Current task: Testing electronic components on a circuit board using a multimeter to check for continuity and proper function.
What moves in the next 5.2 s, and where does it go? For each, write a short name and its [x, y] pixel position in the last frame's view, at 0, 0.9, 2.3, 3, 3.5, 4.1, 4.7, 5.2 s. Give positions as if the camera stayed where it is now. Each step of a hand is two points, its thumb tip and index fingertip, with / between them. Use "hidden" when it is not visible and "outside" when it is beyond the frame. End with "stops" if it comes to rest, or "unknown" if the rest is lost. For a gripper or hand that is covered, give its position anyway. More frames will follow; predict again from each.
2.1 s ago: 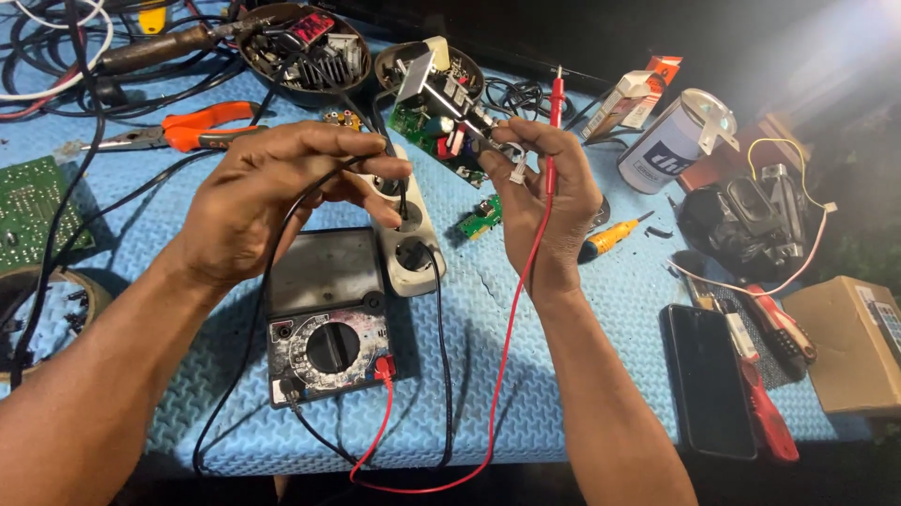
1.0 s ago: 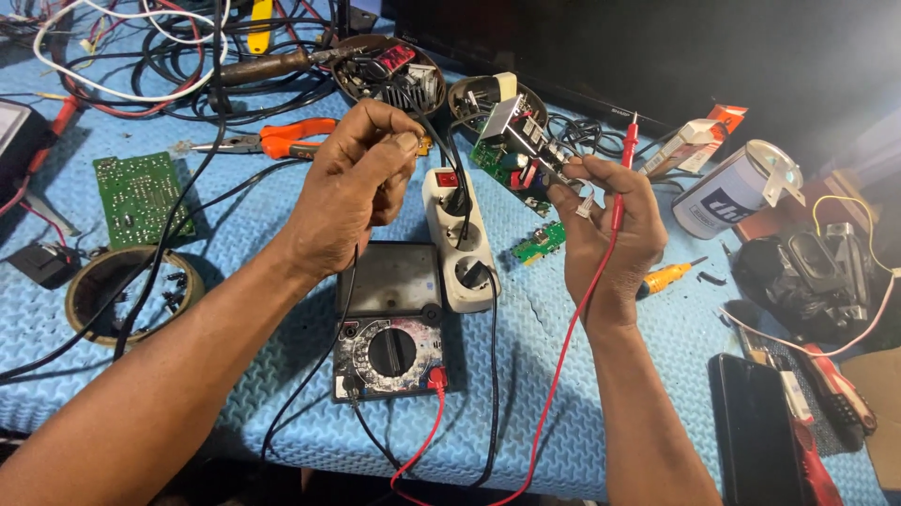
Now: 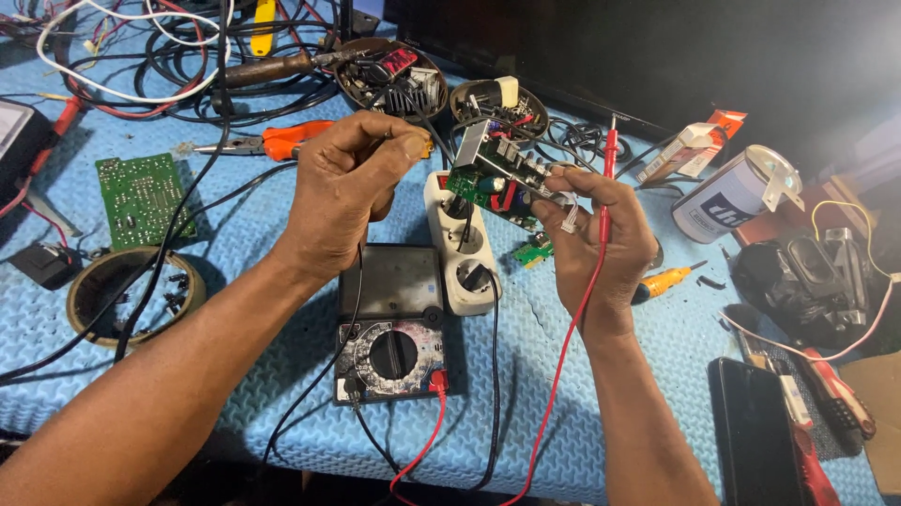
green circuit board with metal heatsink: [498, 174] [486, 184] [495, 189] [485, 194] [477, 183] [461, 162] stops
red multimeter probe: [608, 169] [593, 172] [595, 172] [583, 172] [611, 166] [577, 193] [561, 208] [556, 211]
black multimeter probe: [360, 246] [386, 186] [397, 185] hidden hidden hidden hidden hidden
left hand: [409, 142]/[420, 133] [433, 162]/[444, 144] [448, 172]/[444, 155] [446, 173]/[438, 167] [431, 160]/[427, 162] [412, 150]/[408, 154] [410, 143]/[405, 145] [407, 151]/[403, 156]
right hand: [537, 203]/[571, 178] [523, 211]/[554, 186] [525, 206]/[550, 189] [513, 206]/[535, 187] [573, 194]/[576, 163] [600, 197]/[570, 169] [547, 196]/[538, 190] [541, 197]/[533, 191]

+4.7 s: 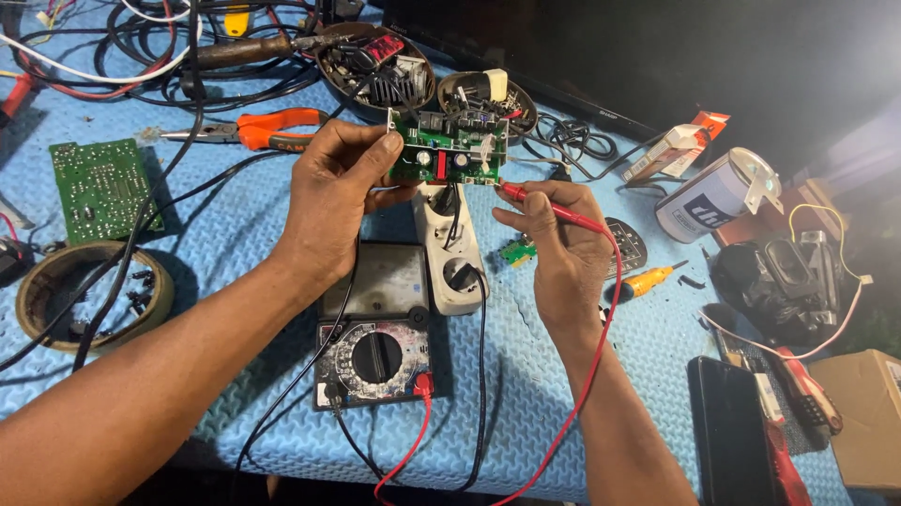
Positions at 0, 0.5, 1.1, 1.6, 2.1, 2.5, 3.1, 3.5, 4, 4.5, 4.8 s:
left hand: [396, 136]/[391, 137] [393, 143]/[389, 149] [397, 145]/[389, 151] [401, 142]/[395, 149] [402, 141]/[397, 153] [402, 142]/[399, 153] [404, 141]/[401, 156] stops

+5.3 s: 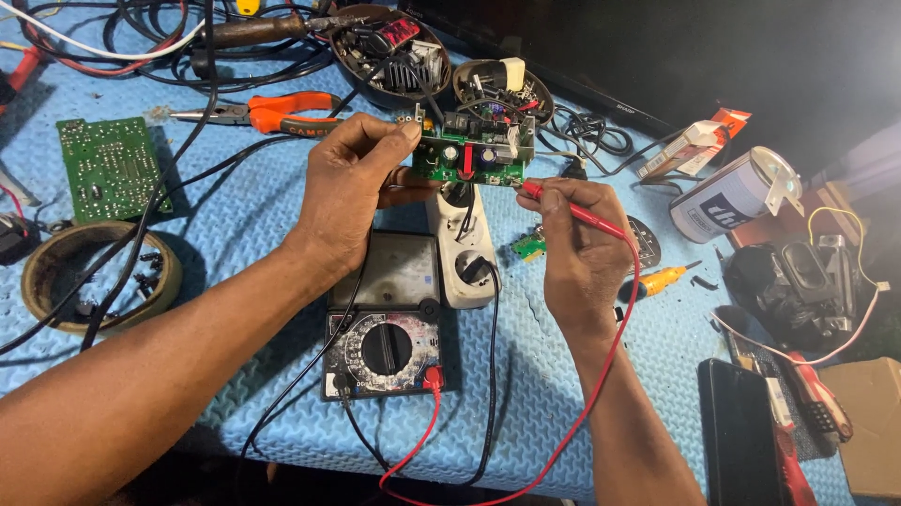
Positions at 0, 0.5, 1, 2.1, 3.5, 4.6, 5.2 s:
green circuit board with metal heatsink: [473, 149] [473, 149] [474, 149] [488, 171] [495, 173] [502, 175] [505, 174]
red multimeter probe: [572, 209] [571, 209] [573, 209] [580, 169] [591, 172] stops
left hand: [411, 133]/[411, 148] [411, 134]/[412, 148] [412, 132]/[413, 148] [433, 137]/[428, 158] [435, 149]/[443, 150] [443, 168]/[453, 148] [446, 171]/[454, 150]
right hand: [551, 195]/[546, 190] [552, 194]/[546, 189] [556, 194]/[547, 190] [508, 202]/[544, 166] [515, 204]/[553, 174] [527, 200]/[561, 175] [531, 196]/[560, 172]

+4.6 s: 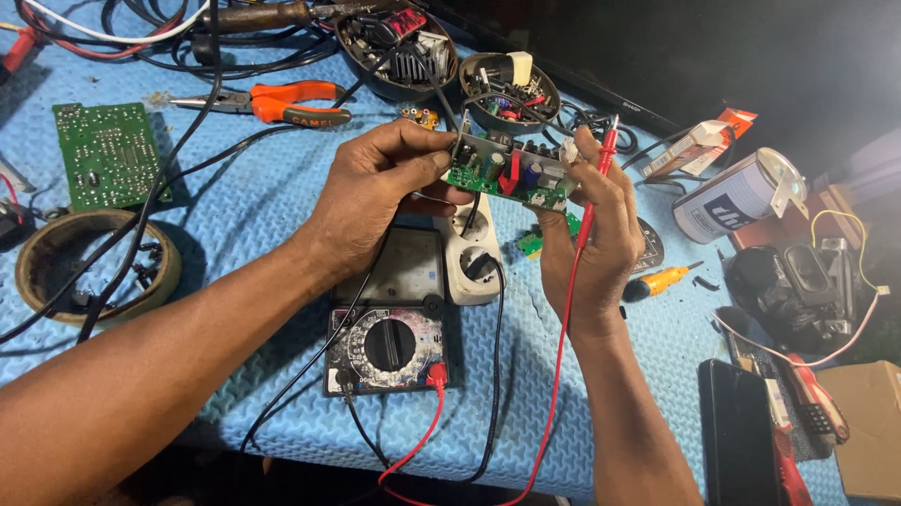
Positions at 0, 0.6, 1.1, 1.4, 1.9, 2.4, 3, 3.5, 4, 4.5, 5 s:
green circuit board with metal heatsink: [510, 167] [512, 166] [513, 167] [511, 167] [508, 170] [505, 170] [502, 172] [501, 174] [508, 177] [520, 172] [531, 162]
left hand: [449, 158]/[460, 138] [452, 161]/[461, 140] [451, 161]/[460, 141] [450, 161]/[460, 142] [447, 159]/[457, 143] [442, 141]/[447, 152] [447, 147]/[447, 155] [449, 147]/[449, 152] [454, 151]/[456, 147] [454, 161]/[464, 143] [459, 183]/[471, 134]
right hand: [534, 193]/[569, 168] [538, 189]/[568, 165] [538, 189]/[568, 167] [537, 190]/[566, 169] [532, 192]/[561, 174] [530, 195]/[558, 183] [531, 196]/[550, 183] [531, 194]/[550, 185] [528, 191]/[561, 184] [537, 189]/[571, 168] [543, 186]/[581, 165]

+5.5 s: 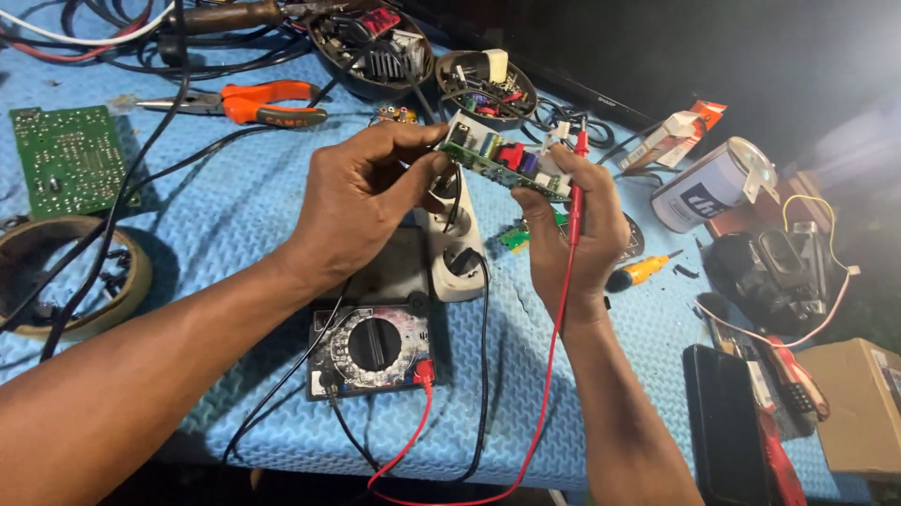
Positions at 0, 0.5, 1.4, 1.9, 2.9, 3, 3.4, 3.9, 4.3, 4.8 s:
red multimeter probe: [577, 176] [576, 194] [573, 202] stops
left hand: [443, 165]/[445, 132] [439, 156]/[441, 141] [440, 159]/[441, 147] [441, 163]/[444, 149] stops
right hand: [516, 184]/[557, 155] [529, 182]/[570, 143] [538, 181]/[550, 148] [540, 179]/[544, 152] [537, 177]/[543, 207] [538, 176]/[543, 200] [539, 178]/[531, 164] stops

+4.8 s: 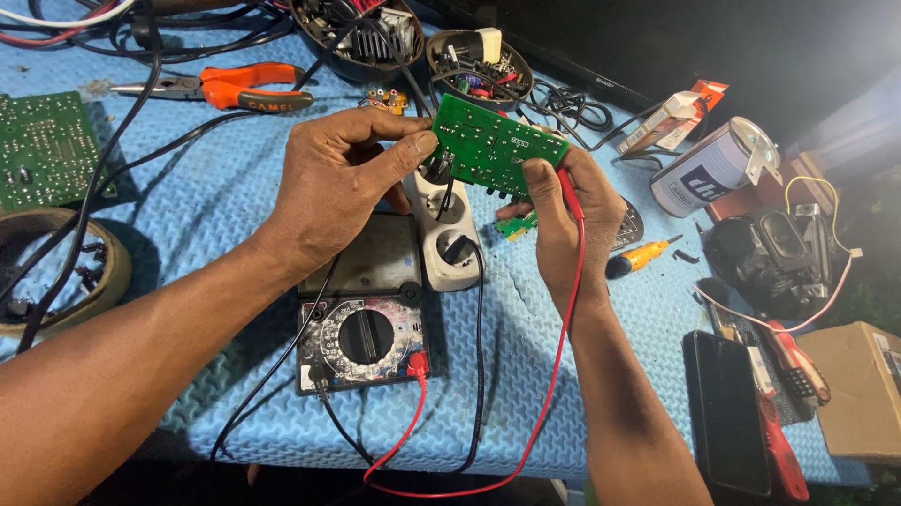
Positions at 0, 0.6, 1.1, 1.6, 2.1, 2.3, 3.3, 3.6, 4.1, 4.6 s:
red multimeter probe: [567, 188] [567, 187] [568, 187] [580, 203] stops
right hand: [532, 158]/[524, 152] [531, 159]/[524, 145] [531, 160]/[522, 154] [553, 158]/[521, 167] [550, 157]/[525, 179] [549, 158]/[521, 166] [551, 157]/[522, 172] stops

